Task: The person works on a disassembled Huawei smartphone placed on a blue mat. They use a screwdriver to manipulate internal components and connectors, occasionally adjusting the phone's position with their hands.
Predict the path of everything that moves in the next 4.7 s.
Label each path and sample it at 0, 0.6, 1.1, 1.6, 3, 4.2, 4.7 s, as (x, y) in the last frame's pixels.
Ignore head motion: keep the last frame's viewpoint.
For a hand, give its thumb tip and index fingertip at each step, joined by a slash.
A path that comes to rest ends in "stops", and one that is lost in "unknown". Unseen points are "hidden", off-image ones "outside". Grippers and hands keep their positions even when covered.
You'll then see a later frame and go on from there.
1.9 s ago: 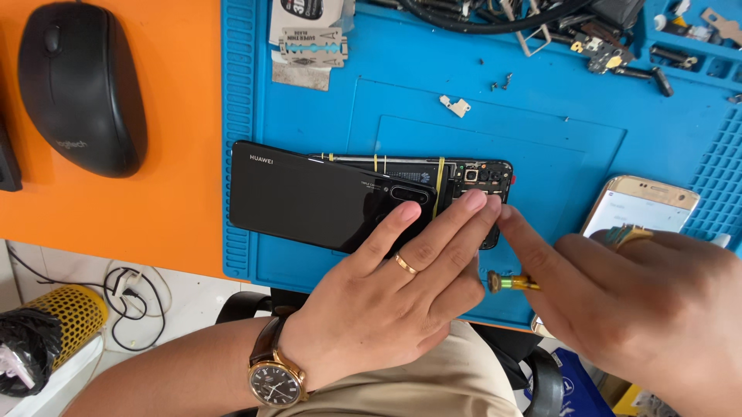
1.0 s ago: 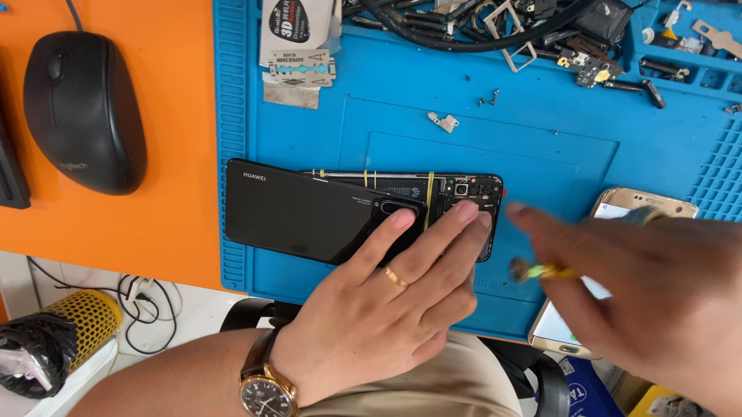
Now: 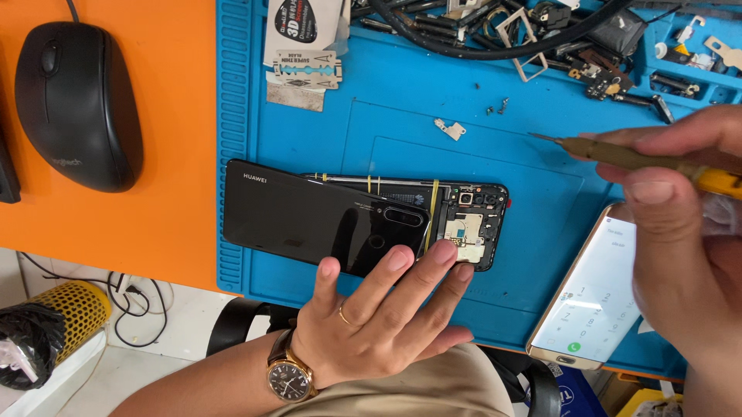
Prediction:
yellow precision screwdriver: (667, 167) (546, 219) (597, 181) (644, 147) (643, 146) (631, 172) (634, 173)
left hand: (476, 341)/(472, 268) (458, 334)/(470, 269) (455, 328)/(468, 273) stops
right hand: (635, 178)/(637, 137) (513, 221)/(548, 206) (649, 206)/(610, 112) (666, 156)/(651, 128) (667, 142)/(652, 128) (637, 181)/(625, 153) (643, 175)/(634, 153)

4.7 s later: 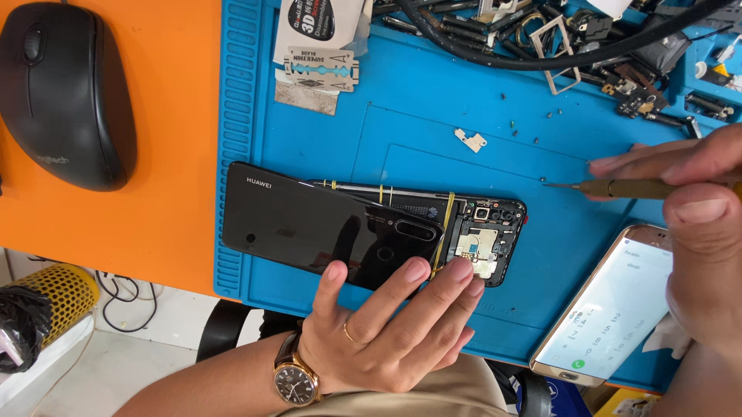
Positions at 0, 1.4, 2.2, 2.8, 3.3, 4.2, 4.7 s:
yellow precision screwdriver: (661, 189) (648, 247) (627, 264) (622, 268) (634, 285) (519, 266) hidden
left hand: (471, 341)/(484, 284) (469, 340)/(480, 284) (470, 340)/(478, 287) (490, 307)/(456, 307) (484, 315)/(476, 292) (474, 318)/(472, 296) (467, 342)/(469, 324)
right hand: (673, 192)/(661, 167) (640, 258)/(623, 230) (594, 273)/(586, 245) (590, 277)/(583, 245) (593, 285)/(580, 258) (537, 311)/(527, 259) (487, 260)/(596, 311)

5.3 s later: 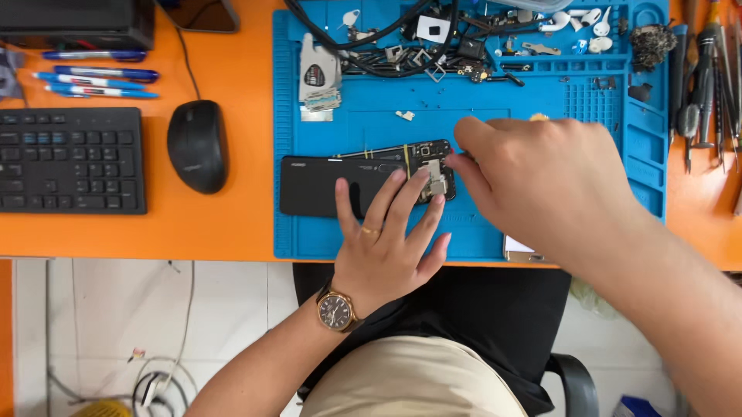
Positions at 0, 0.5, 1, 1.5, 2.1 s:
yellow precision screwdriver: hidden (619, 198) (587, 250) (459, 218) (480, 190)
left hand: (448, 232)/(442, 199) (448, 227)/(449, 192) (432, 221)/(439, 199) (441, 228)/(444, 204) (440, 222)/(447, 189)
right hand: (457, 153)/(488, 161) (580, 184)/(604, 170) (568, 253)/(560, 260) (487, 219)/(487, 224) (497, 193)/(506, 191)

